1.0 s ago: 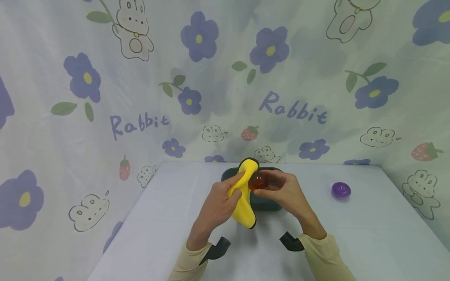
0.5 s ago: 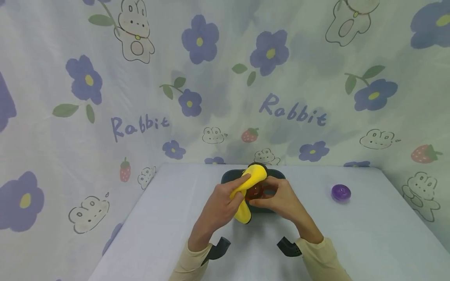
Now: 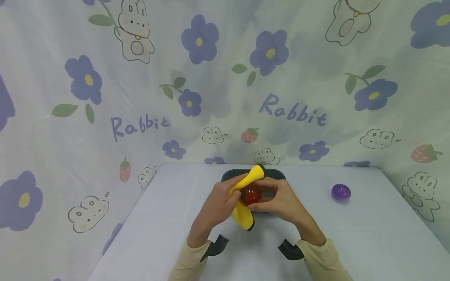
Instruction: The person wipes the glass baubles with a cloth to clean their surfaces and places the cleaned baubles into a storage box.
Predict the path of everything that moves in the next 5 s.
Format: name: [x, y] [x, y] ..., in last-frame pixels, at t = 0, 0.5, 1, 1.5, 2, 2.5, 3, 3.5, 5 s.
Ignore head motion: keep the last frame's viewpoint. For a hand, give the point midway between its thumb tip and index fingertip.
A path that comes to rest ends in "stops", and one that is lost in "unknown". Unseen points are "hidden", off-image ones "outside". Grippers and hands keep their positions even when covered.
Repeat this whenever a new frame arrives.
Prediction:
red glass bauble: [252, 195] [252, 190] [257, 183] [260, 179] [257, 188] [252, 194] [251, 193] [254, 184] [254, 191]
right hand: [241, 196] [244, 191] [250, 184] [252, 181] [246, 191] [242, 199] [243, 194] [247, 186] [244, 197]

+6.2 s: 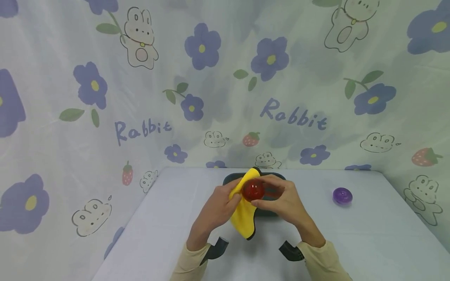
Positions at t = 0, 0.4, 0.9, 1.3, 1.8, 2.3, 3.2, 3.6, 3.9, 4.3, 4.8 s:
yellow cloth with dark trim: [243, 207] [247, 208] [247, 208] [246, 204] [244, 195] [242, 196] [242, 205] [244, 203] [245, 199] [243, 195] [242, 196]
red glass bauble: [253, 190] [258, 184] [262, 182] [262, 184] [253, 194] [251, 197] [253, 187] [260, 181] [261, 182] [255, 189] [252, 195]
right hand: [246, 192] [251, 186] [255, 182] [254, 185] [243, 197] [240, 200] [247, 189] [254, 183] [253, 183] [246, 190] [243, 196]

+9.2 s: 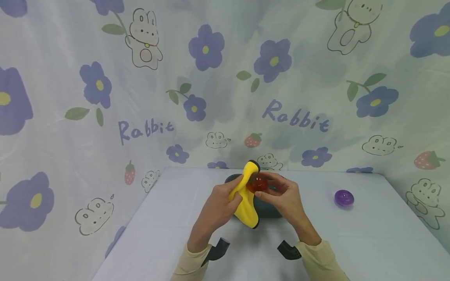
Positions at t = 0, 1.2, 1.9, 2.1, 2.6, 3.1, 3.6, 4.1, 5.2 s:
red glass bauble: [257, 183] [257, 191] [252, 194] [251, 194] [254, 187] [258, 184] [260, 182] [257, 187] [253, 191]
right hand: [252, 184] [247, 193] [244, 195] [244, 194] [247, 189] [251, 186] [254, 184] [250, 188] [246, 193]

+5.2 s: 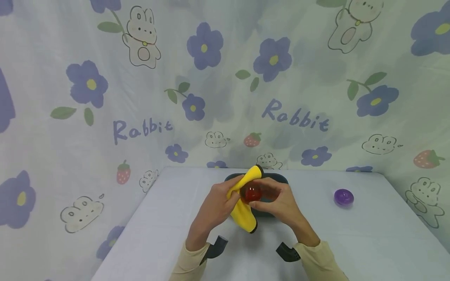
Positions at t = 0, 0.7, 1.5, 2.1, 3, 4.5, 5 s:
red glass bauble: [251, 192] [256, 185] [260, 183] [256, 189] [250, 195] [256, 189] [254, 194]
right hand: [244, 194] [250, 187] [254, 184] [246, 192] [243, 196] [249, 191] [244, 196]

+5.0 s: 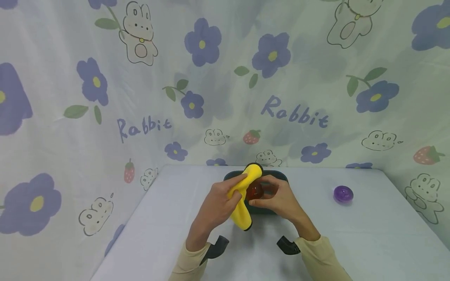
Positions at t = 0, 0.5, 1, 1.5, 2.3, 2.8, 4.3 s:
yellow cloth with dark trim: [241, 198] [239, 203] [239, 208] [237, 209] [217, 198] stops
red glass bauble: [254, 191] [251, 195] [252, 192] [253, 188] [260, 176] [261, 173] [261, 185]
left hand: [236, 185] [233, 185] [232, 186] [228, 187] [204, 179] stops
right hand: [244, 193] [242, 196] [245, 193] [247, 189] [254, 177] [255, 174] [254, 185]

